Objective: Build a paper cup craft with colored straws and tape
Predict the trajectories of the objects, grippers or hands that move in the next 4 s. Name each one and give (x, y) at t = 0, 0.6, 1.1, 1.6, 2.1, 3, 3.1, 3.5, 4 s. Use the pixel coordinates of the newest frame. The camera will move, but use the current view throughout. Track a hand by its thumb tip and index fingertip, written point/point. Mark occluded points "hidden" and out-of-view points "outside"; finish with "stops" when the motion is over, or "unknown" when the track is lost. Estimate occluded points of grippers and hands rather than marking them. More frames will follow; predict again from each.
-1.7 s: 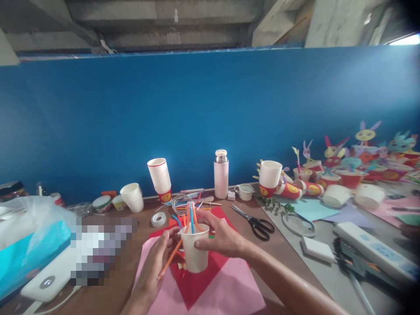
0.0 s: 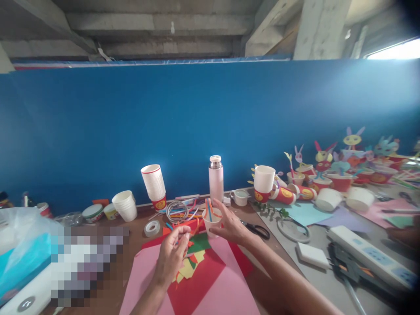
bunch of loose blue and orange straws: (173, 230) (173, 231) (174, 238) (175, 238) (174, 232) (173, 234) (174, 233) (167, 230) (163, 231)
left hand: (191, 233)/(192, 233) (181, 234)/(183, 235) (153, 227)/(156, 226) (175, 243)/(178, 239) (185, 252)/(184, 245) (177, 254)/(175, 244) (175, 255)/(172, 241) (164, 255)/(163, 241) (158, 247)/(162, 235)
right hand: (214, 229)/(213, 200) (213, 229)/(212, 201) (216, 223)/(214, 199) (215, 223)/(215, 198) (214, 226)/(216, 200) (184, 256)/(182, 259) (184, 257)/(181, 260) (181, 260)/(176, 257) (182, 266)/(184, 261)

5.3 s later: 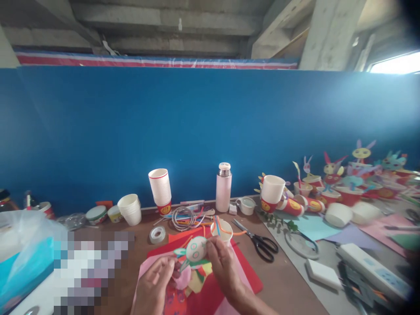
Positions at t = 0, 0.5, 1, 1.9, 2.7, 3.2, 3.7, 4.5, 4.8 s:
white paper cup with straws attached: (222, 233) (222, 233) (222, 233) (222, 233) (223, 236) (219, 283) (218, 265) (217, 258) (215, 258)
pale green paper bunny face: (196, 250) (185, 267) (186, 267) (187, 270) (209, 307) stops
left hand: (175, 260)/(178, 262) (174, 277)/(177, 273) (181, 272)/(180, 259) (188, 265)/(188, 268) (201, 284)/(204, 282) (206, 252)/(206, 243) (211, 234)/(213, 231) (212, 239)/(215, 238) (210, 239)/(212, 234)
right hand: (208, 244)/(205, 253) (201, 266)/(198, 256) (197, 267)/(193, 272) (198, 264)/(201, 278) (224, 243)/(225, 231) (226, 282)/(216, 242) (233, 251)/(234, 243) (221, 268)/(213, 247) (221, 272)/(210, 249)

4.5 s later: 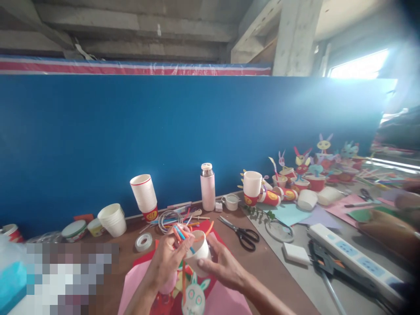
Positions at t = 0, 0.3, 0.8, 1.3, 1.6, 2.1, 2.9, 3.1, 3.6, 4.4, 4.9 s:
white paper cup with straws attached: (198, 254) (196, 254) (194, 257) (193, 259) (193, 256) (190, 260) (188, 263) (179, 269) (162, 311) outside (166, 312)
left hand: (193, 237)/(197, 236) (191, 237)/(194, 232) (192, 237)/(197, 233) (193, 237)/(198, 237) (180, 228)/(190, 225) (183, 229)/(191, 226) (182, 228)/(188, 231) (169, 229)/(175, 233) (152, 261)/(159, 264) (174, 271)/(183, 288) (164, 265)/(177, 276)
right hand: (201, 262)/(196, 245) (201, 266)/(193, 247) (199, 271)/(189, 247) (197, 272)/(190, 248) (198, 270)/(191, 246) (194, 273)/(189, 249) (193, 273)/(188, 250) (201, 262)/(191, 253) (207, 241)/(205, 245) (201, 227)/(200, 231) (207, 229)/(205, 233)

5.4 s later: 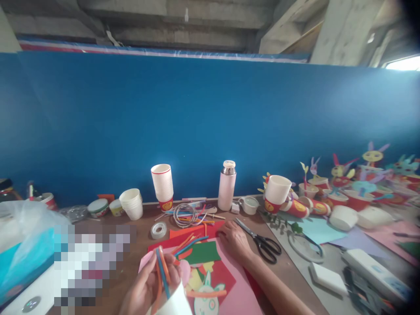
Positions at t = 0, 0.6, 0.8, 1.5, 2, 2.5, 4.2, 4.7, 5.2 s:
white paper cup with straws attached: (175, 305) (143, 307) (145, 308) outside outside outside hidden hidden hidden
pale green paper bunny face: (207, 303) (207, 303) (207, 303) (196, 285) hidden hidden (198, 271) stops
left hand: (162, 256)/(165, 254) (126, 251)/(135, 251) (130, 252)/(138, 250) (161, 256)/(165, 254) (188, 267)/(195, 275) (196, 273)/(207, 283) unknown
right hand: (223, 233)/(220, 235) (220, 239)/(218, 236) (218, 265)/(214, 240) (200, 304)/(202, 271) (205, 288)/(199, 266) (203, 287)/(199, 271) (198, 204)/(199, 200) (197, 206)/(198, 202) (218, 209)/(217, 211)

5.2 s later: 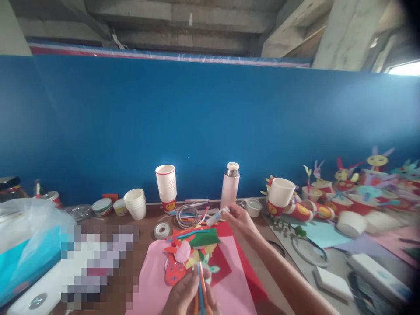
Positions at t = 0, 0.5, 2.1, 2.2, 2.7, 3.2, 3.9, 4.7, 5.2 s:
small clear glue bottle: (216, 217) (224, 248) (220, 248) (220, 250) (218, 255) (215, 254) (220, 253) stops
thin white tape ring: hidden hidden hidden hidden hidden hidden (191, 216) (191, 216) (196, 229)
left hand: (201, 270)/(207, 275) (210, 280)/(217, 282) unknown
right hand: (223, 210)/(221, 212) (231, 233)/(226, 239) (219, 249)/(217, 253) (220, 254)/(215, 248) (221, 260)/(217, 254) (220, 258)/(216, 255) (208, 222)/(206, 225) (205, 224)/(203, 224) (209, 222)/(208, 227)

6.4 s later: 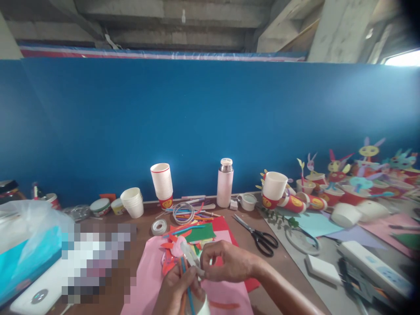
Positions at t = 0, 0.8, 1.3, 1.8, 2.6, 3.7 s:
white paper cup with straws attached: (199, 306) (197, 308) (196, 314) (193, 313) hidden (198, 294)
thin white tape ring: (190, 257) (191, 248) (221, 234) (257, 267) hidden hidden
white tape ring: (184, 213) (184, 213) (184, 213) (184, 213) (184, 212) (210, 234)
left hand: (198, 265)/(196, 277) (194, 267)/(192, 274) (195, 263)/(198, 263) (196, 265)/(195, 271) (195, 264)/(198, 275) (192, 249)/(189, 238)
right hand: (210, 276)/(209, 276) (203, 275)/(200, 276) (232, 247)/(231, 252) (267, 277)/(266, 282) (190, 205)/(192, 201) (214, 227)/(216, 235)

